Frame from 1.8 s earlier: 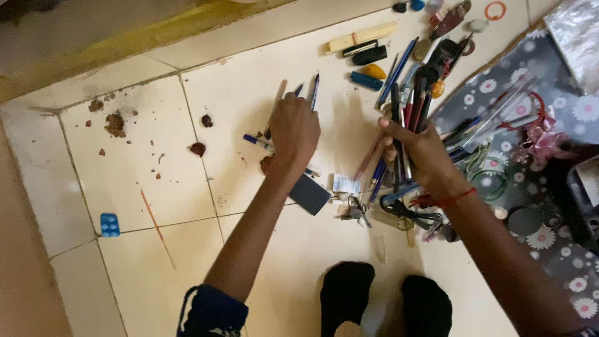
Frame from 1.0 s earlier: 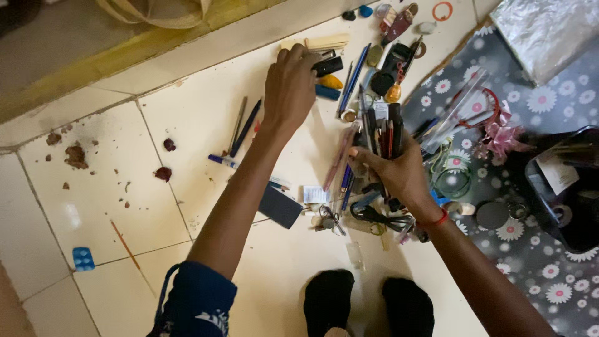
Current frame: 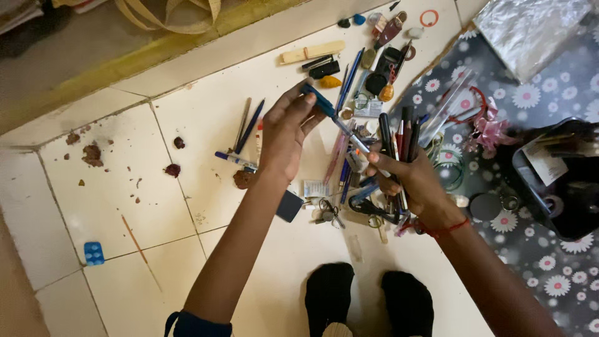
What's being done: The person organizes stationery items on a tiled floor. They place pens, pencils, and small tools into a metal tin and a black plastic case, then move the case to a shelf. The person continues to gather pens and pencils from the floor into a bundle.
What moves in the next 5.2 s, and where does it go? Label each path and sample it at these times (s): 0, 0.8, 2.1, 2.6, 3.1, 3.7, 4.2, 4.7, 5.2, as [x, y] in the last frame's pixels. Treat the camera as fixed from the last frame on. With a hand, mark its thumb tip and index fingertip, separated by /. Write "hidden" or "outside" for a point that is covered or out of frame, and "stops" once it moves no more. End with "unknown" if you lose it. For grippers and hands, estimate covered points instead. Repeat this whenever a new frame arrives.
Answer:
bundle of pens and pencils: [401, 145] [407, 159] [359, 114] [331, 139] [312, 136] [285, 120] [204, 120] [276, 135] [302, 146]
silver-white pen: [360, 145] [363, 157] hidden hidden hidden hidden hidden hidden hidden
teal pen cap: [319, 100] [348, 145] hidden hidden hidden hidden hidden hidden hidden
grey pencil: [242, 122] [242, 122] [242, 122] [242, 122] [242, 122] [242, 122] [258, 117] [255, 140] [280, 177]
left hand: [309, 100]/[310, 83] [343, 127]/[331, 102] [327, 120]/[358, 113] [319, 110]/[344, 111] [309, 109]/[316, 116] [326, 116]/[316, 120] [232, 110]/[223, 119] [253, 106]/[292, 126] [303, 131]/[321, 138]
right hand: [372, 156]/[374, 154] [373, 165]/[371, 164] [345, 125]/[363, 114] [336, 164]/[328, 116] [403, 117]/[371, 108] [329, 115]/[310, 112] [283, 116]/[284, 110] [301, 135]/[292, 126] [324, 168]/[305, 157]

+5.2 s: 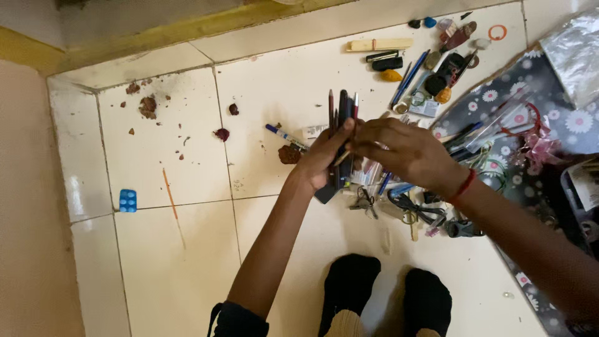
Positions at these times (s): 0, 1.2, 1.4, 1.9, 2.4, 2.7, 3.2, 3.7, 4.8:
bundle of pens and pencils: [342, 136] [272, 119] [258, 127] [325, 139] [312, 141] [342, 147] [288, 131] [349, 139] [341, 142]
white marker with blue cap: [288, 138] [306, 131] [308, 131] [334, 151] [318, 136] [301, 125] [278, 110] hidden hidden
dark green pencil: [314, 150] [314, 150] [314, 150] [314, 150] [324, 151] [330, 151] [337, 151] hidden hidden
translucent pink pen: [371, 172] [371, 172] [371, 172] [371, 172] [371, 172] [371, 172] [371, 172] hidden [359, 145]
left hand: [347, 121]/[360, 132] [288, 102]/[288, 105] [276, 107]/[269, 118] [333, 124]/[338, 138] [357, 131]/[334, 125] [370, 138]/[356, 137] [311, 117]/[301, 122] [355, 114]/[362, 129] [363, 146]/[356, 134]
right hand: [368, 157]/[352, 144] [328, 131]/[329, 129] [329, 151]/[332, 141] [356, 120]/[342, 117] [368, 118]/[334, 117] [364, 131]/[340, 128] [343, 157]/[342, 150] [369, 151]/[356, 139] [382, 147]/[382, 145]

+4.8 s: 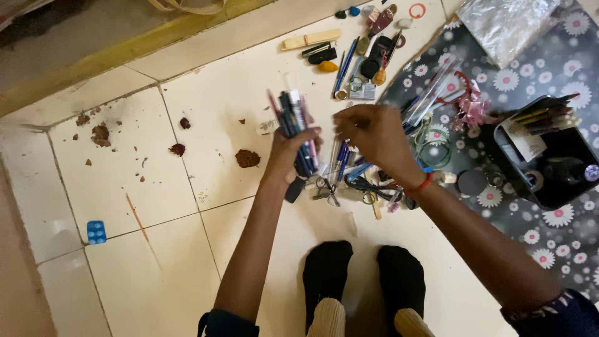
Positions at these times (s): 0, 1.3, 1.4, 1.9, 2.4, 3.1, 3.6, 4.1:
bundle of pens and pencils: [297, 131] [288, 142] [291, 144] [313, 145] [300, 138] [311, 149] [328, 149] [310, 151]
bright blue pen with silver tip: [341, 154] [309, 159] [312, 162] [316, 167] [314, 155] [332, 174] [365, 176] [343, 177]
blue pen with orange end: [343, 164] [333, 148] [336, 147] [334, 170] [314, 147] [325, 163] [347, 168] [329, 167]
light blue capped pen: [358, 171] hidden hidden hidden [376, 131] [372, 127] [348, 136] [327, 134]
handful of dark and clear pens: [415, 112] [415, 112] [415, 112] [415, 112] [415, 112] [415, 112] [415, 112] [370, 148]
wooden popsicle stick: [385, 141] [385, 141] [385, 141] hidden hidden [366, 146] [363, 96] [363, 96]
left hand: [318, 131]/[311, 120] [311, 131]/[299, 125] [314, 133]/[301, 127] [327, 142]/[327, 146] [324, 139]/[322, 138] [335, 153]/[331, 150] [345, 144]/[343, 135] [334, 147]/[325, 144]
right hand: [335, 129]/[336, 127] [339, 164]/[347, 161] [341, 161]/[347, 156] [346, 149]/[339, 140] [375, 139]/[372, 132] [410, 145]/[402, 138] [362, 171]/[362, 165] [376, 147]/[371, 136]

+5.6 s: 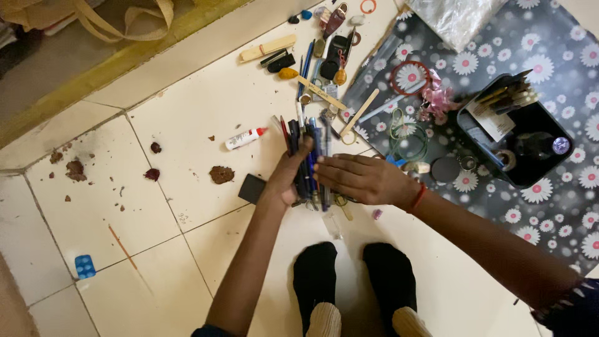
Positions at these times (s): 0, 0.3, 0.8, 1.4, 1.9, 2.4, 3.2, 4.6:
bundle of pens and pencils: [306, 157] [310, 154] [303, 145] [329, 135] [267, 135] [276, 147] [260, 158] [325, 151]
pale blue-grey pen: [388, 104] [388, 104] [388, 104] [388, 104] [379, 105] [349, 133] [312, 113] [360, 129]
left hand: [310, 142]/[317, 148] [322, 151]/[323, 146] [331, 141]/[307, 135] [360, 147]/[340, 126] [287, 124]/[285, 127] [293, 142]/[293, 141] [278, 149]/[277, 146] [361, 157]/[344, 146]
right hand: [337, 183]/[318, 171] [341, 190]/[317, 178] [364, 143]/[334, 142] [343, 135]/[322, 130] [398, 112]/[386, 100] [367, 136]/[355, 130] [347, 128]/[352, 119] [351, 146]/[331, 129]

